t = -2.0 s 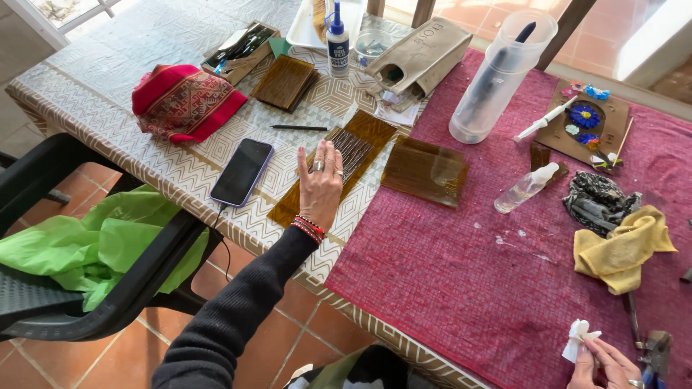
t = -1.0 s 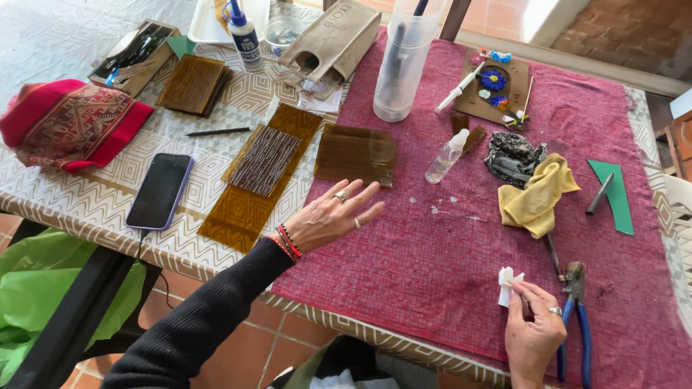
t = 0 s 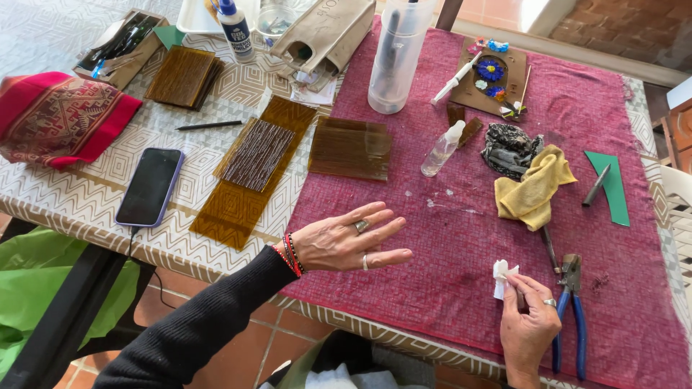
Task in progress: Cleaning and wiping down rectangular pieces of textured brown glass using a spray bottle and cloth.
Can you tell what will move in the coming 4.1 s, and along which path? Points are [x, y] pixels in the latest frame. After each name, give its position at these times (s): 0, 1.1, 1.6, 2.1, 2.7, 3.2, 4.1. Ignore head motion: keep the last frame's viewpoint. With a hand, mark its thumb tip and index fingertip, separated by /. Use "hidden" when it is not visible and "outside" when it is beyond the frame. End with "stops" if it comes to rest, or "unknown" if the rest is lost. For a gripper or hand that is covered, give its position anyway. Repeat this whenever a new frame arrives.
crumpled white tissue: [503, 277] [503, 279] [503, 279] [503, 279] [503, 279] [494, 264] [335, 214]
left hand: [378, 253]/[414, 250] [386, 320]/[398, 308] [384, 317]/[401, 302] [391, 281]/[413, 265] [299, 161]/[312, 148] [307, 168]/[318, 161] [298, 153]/[310, 143]
right hand: [506, 283]/[512, 273] [408, 285]/[404, 268] [412, 266]/[410, 263] [546, 108]/[552, 117] [502, 222]/[514, 213] [495, 271]/[498, 265] [346, 230]/[335, 215]

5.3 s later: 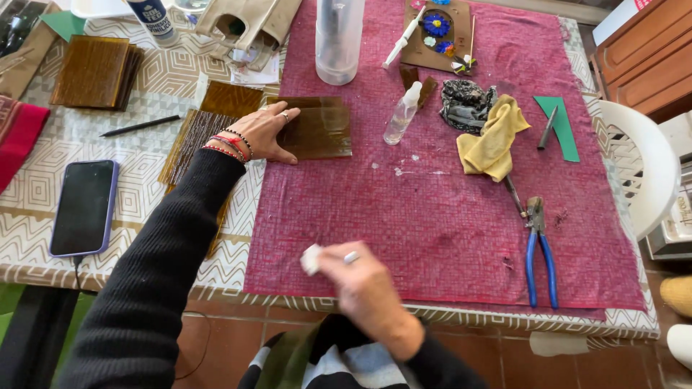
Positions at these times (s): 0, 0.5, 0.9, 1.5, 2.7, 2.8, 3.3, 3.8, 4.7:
crumpled white tissue: [311, 258] [494, 206] [509, 214] stops
small clear spray bottle: [402, 115] [402, 115] [402, 115] [514, 189] [445, 247] [446, 248] [454, 237] [428, 253] [429, 236]
textured brown glass rectangle: [311, 128] [310, 132] [340, 177] [404, 211] [398, 218] stops
left hand: [293, 165]/[295, 108] [298, 171]/[285, 93] [318, 218]/[303, 139] [394, 187]/[410, 218] [258, 166]/[239, 149] [263, 168]/[242, 148] [264, 165]/[249, 148] stops
right hand: [339, 271]/[312, 260] [495, 219]/[498, 203] [403, 131]/[431, 84] [511, 177]/[546, 136] [422, 233]/[424, 198] [424, 231]/[429, 199] [436, 221]/[442, 188] [411, 245]/[410, 211] [413, 229]/[415, 194]

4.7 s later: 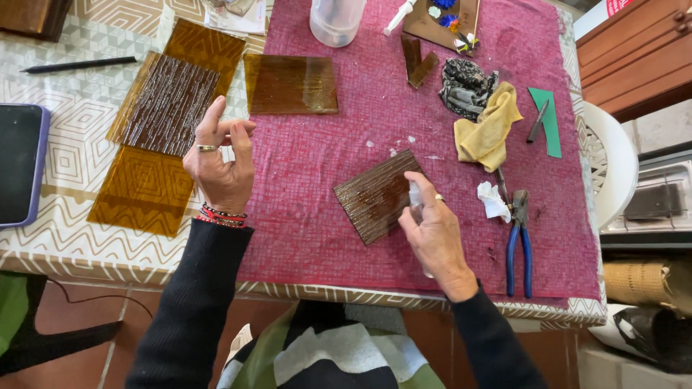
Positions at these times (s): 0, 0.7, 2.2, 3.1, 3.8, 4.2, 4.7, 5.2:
small clear spray bottle: [421, 221] [444, 218] [416, 65] [434, 128] [462, 179] [428, 179] [409, 166] [390, 138]
textured brown glass rectangle: [291, 84] [291, 84] [291, 84] [295, 73] [364, 130] [351, 151] [341, 149] [341, 149]
left hand: [239, 124]/[220, 99] [237, 124]/[222, 99] [243, 125]/[228, 101] [286, 104]/[279, 82] [337, 111]/[343, 109] [327, 125]/[325, 122] [259, 107]/[265, 91] [234, 130]/[232, 103]
right hand: [404, 212]/[412, 174] [428, 202]/[437, 170] [403, 71]/[450, 19] [427, 136]/[451, 81] [442, 162]/[467, 118] [408, 167]/[416, 128] [390, 152]/[396, 119] [380, 136]/[381, 95]

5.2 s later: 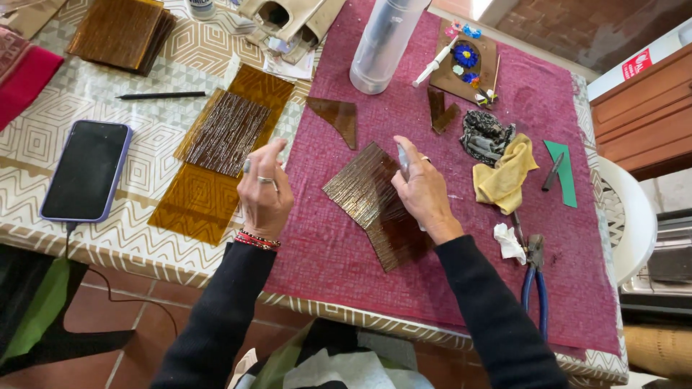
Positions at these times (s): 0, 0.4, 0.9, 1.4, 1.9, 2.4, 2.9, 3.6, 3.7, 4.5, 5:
small clear spray bottle: [408, 175] [391, 198] [390, 211] [378, 202] [392, 169] [427, 154] [452, 132] [419, 101] [421, 103] [412, 106] [412, 106]
textured brown glass rectangle: [365, 185] [365, 185] [365, 185] [365, 185] [365, 185] [374, 186] [366, 168] [345, 120] [347, 122] [338, 124] [338, 124]
yellow cloth: [505, 175] [505, 175] [505, 175] [505, 175] [505, 175] [505, 175] [505, 175] [505, 175] [505, 175] [601, 151] [468, 270]
left hand: [275, 160]/[277, 138] [320, 190]/[335, 168] [303, 176]/[312, 160] [284, 168]/[297, 155] [340, 194]/[312, 147] [375, 226]/[343, 159] [365, 210]/[327, 131] [340, 158]/[311, 84] [338, 160]/[312, 88] [355, 204]/[363, 186] [358, 224]/[368, 208]
right hand: [399, 173]/[401, 138] [384, 203]/[380, 168] [385, 220]/[380, 188] [373, 211]/[366, 178] [385, 175]/[384, 144] [407, 151]/[431, 110] [441, 146]/[498, 102] [404, 119]/[432, 82] [405, 126]/[444, 88] [676, 146]/[678, 127] [450, 254]/[438, 231]

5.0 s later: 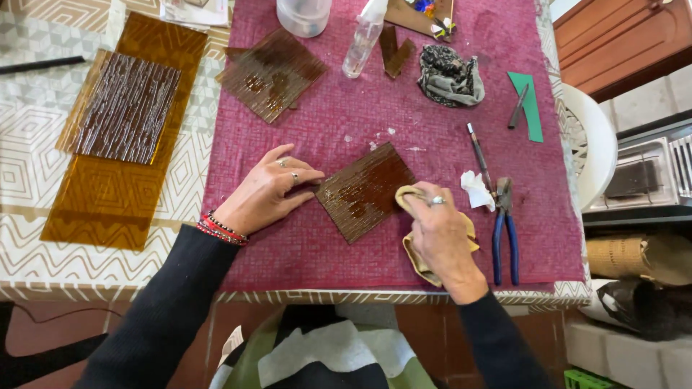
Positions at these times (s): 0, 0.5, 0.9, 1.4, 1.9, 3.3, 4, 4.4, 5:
yellow cloth: [438, 236] [436, 234] [430, 229] [420, 234] [413, 239] [422, 234] [419, 235] [419, 228] [428, 229]
right hand: [418, 220]/[403, 196] [410, 213]/[397, 206] [391, 224]/[381, 222] [373, 238]/[366, 235] [361, 239]/[355, 237] [419, 201]/[415, 186] [420, 206]/[422, 183] [416, 200]/[416, 181] [415, 195]/[414, 171]

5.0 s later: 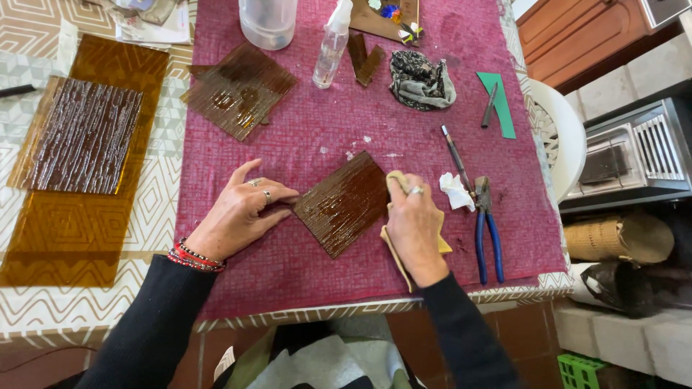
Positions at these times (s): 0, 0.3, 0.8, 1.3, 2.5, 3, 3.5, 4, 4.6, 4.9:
yellow cloth: [411, 232] [407, 220] [408, 206] [390, 207] [373, 226] [380, 224] [378, 245] [381, 242] [374, 239] [386, 248]
left hand: [289, 215]/[296, 196] [288, 215]/[295, 196] [289, 214]/[296, 196] [290, 215]/[297, 196] [244, 183]/[263, 146] [243, 184]/[265, 149] [242, 185]/[264, 149] [241, 185]/[262, 151] [241, 187]/[263, 154] [242, 190]/[266, 157]
right hand: [395, 199]/[392, 175] [375, 210]/[361, 189] [376, 174]/[367, 153] [350, 188]/[337, 167] [328, 223]/[309, 209] [360, 202]/[343, 185] [330, 249]/[314, 234] [354, 219]/[342, 213] [372, 200]/[364, 192] [353, 242]/[341, 221]

